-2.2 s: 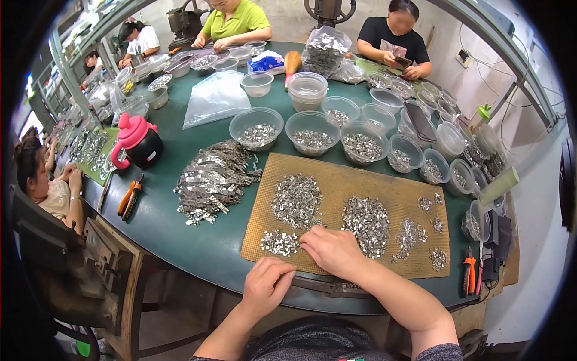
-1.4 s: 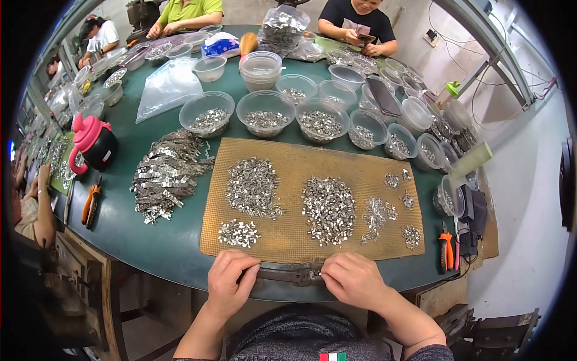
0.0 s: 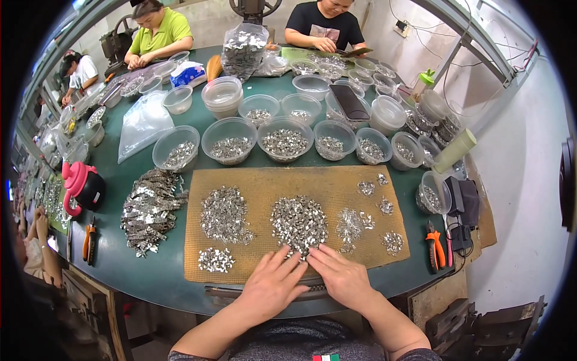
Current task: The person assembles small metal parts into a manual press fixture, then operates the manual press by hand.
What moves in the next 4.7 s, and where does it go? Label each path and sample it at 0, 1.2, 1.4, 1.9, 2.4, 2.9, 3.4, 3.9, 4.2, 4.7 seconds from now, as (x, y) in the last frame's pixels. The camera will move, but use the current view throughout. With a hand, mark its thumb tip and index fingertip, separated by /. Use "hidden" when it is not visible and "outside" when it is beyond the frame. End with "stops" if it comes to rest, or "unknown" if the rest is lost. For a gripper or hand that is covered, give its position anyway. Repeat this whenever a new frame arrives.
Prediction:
left hand: (302, 286)/(302, 264) (317, 269)/(320, 264) (316, 271)/(319, 264) (304, 274)/(305, 268) (304, 276)/(303, 271) (320, 280)/(319, 276) (326, 280)/(328, 275) (314, 268)/(316, 262) (320, 267)/(321, 264) (304, 272)/(302, 268)
right hand: (325, 271)/(312, 259) (342, 275)/(345, 270) (342, 281)/(344, 277) (331, 270)/(334, 266) (335, 284)/(339, 277) (332, 265)/(327, 256) (338, 276)/(340, 270) (334, 269)/(333, 263) (332, 262)/(332, 257) (329, 286)/(330, 280)

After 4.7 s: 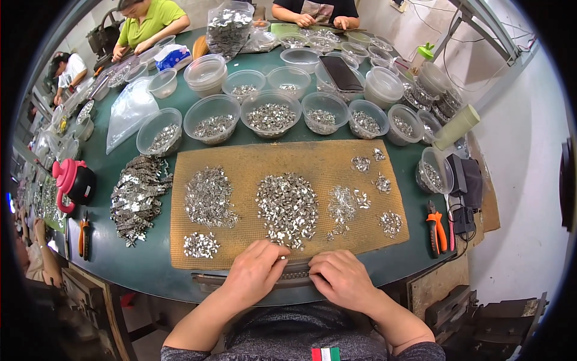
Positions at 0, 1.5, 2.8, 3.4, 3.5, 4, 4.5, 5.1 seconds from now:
left hand: (285, 262)/(282, 257) (287, 254)/(285, 253) (271, 271)/(269, 264) (288, 281)/(287, 276) (286, 280)/(285, 275) (278, 255)/(277, 249) (274, 253)/(272, 249) (255, 256)/(252, 250)
right hand: (313, 278)/(314, 272) (305, 256)/(309, 253) (294, 281)/(297, 275) (299, 248)/(302, 246) (299, 246)/(302, 246) (305, 256)/(309, 253) (289, 283)/(291, 277) (279, 255)/(282, 250)

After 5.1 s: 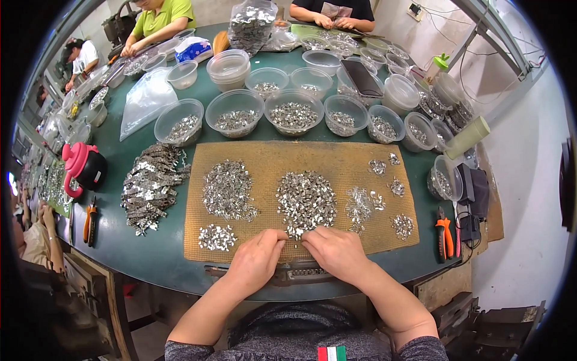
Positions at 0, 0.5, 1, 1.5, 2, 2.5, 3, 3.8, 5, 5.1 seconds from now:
dark flat metal bar: (225, 269) (225, 269) (225, 269) (225, 269) (225, 269) (225, 269) (225, 269) (235, 270) (270, 300) (276, 298)
left hand: (283, 245)/(281, 240) (280, 254)/(280, 249) (288, 273)/(287, 268) (284, 274)/(287, 268) (291, 275)/(299, 268) (285, 273)/(289, 265) (289, 269)/(290, 264) (297, 269)/(296, 265) (296, 330)/(285, 314) (306, 327)/(299, 312)
right hand: (305, 245)/(308, 241) (303, 276)/(300, 268) (298, 257)/(298, 251) (298, 259)/(300, 254) (314, 263)/(315, 258) (298, 276)/(298, 268) (326, 269)/(324, 262) (347, 266)/(349, 258) (381, 270)/(381, 259) (380, 270)/(381, 259)

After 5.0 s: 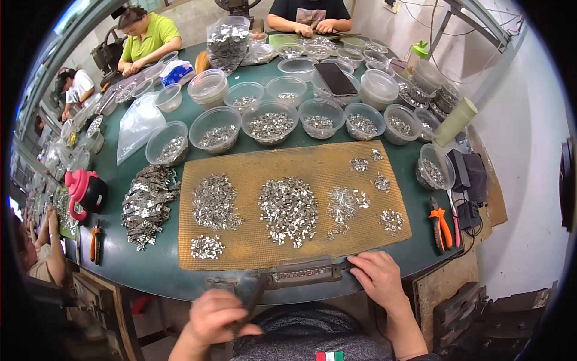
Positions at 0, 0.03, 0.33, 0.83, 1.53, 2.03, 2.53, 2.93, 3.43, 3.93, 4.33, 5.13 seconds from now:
dark flat metal bar: (252, 304) (257, 302) (319, 277) (301, 276) (300, 270) stops
left hand: (262, 329)/(245, 313) (271, 327)/(258, 311) (324, 287)/(328, 270) (278, 285)/(272, 266) (272, 296)/(264, 281) (260, 291)/(253, 275) (239, 282)/(235, 272) (221, 231)/(222, 223) (231, 227)/(229, 222) (240, 254)/(237, 247) (249, 269)/(247, 265) (271, 286)/(271, 280)
right hand: (353, 270)/(352, 259) (352, 271)/(351, 259) (353, 270)/(351, 257) (340, 279)/(342, 269) (339, 265)/(332, 251) (308, 160)/(306, 157) (300, 168)/(301, 166) (314, 231)/(314, 228) (324, 277)/(323, 272) (330, 278)/(324, 273) (334, 238)/(336, 233) (332, 240)/(336, 238)

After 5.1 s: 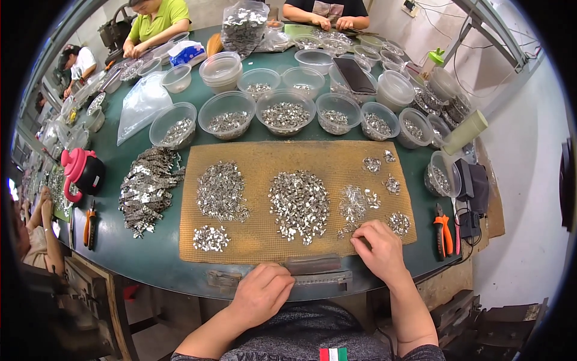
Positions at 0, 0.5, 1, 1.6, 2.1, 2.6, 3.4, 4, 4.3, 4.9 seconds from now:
left hand: (291, 284)/(293, 279) (292, 287)/(293, 279) (289, 285)/(289, 277) (287, 287)/(287, 279) (287, 288)/(288, 280) (286, 286)/(287, 278) (239, 234)/(239, 225) (249, 214)/(247, 213) (246, 237)/(246, 232) (257, 259)/(253, 256)
right hand: (355, 239)/(358, 237) (353, 250)/(356, 246) (337, 278)/(338, 273) (342, 277)/(340, 271) (357, 230)/(357, 225) (362, 234)/(362, 227) (371, 243)/(372, 236) (347, 274)/(346, 268) (339, 280)/(339, 275) (344, 278)/(341, 270)

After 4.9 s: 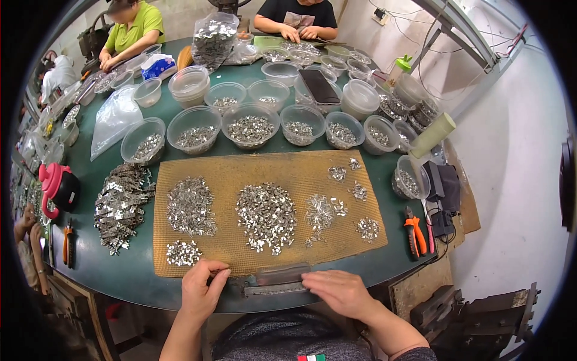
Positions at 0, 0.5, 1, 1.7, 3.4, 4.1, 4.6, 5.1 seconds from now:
left hand: (227, 272)/(223, 269) (248, 283)/(246, 278) (266, 297)/(265, 291) (269, 295)/(269, 289) (249, 321)/(249, 311) (226, 315)/(227, 303) (225, 316)/(224, 307) (196, 267)/(193, 259)
right hand: (313, 287)/(309, 280) (326, 243)/(331, 239) (337, 247)/(336, 243) (307, 287)/(307, 282) (243, 272)/(231, 258) (212, 270)/(190, 257) (195, 242)/(197, 237) (240, 270)/(236, 265)

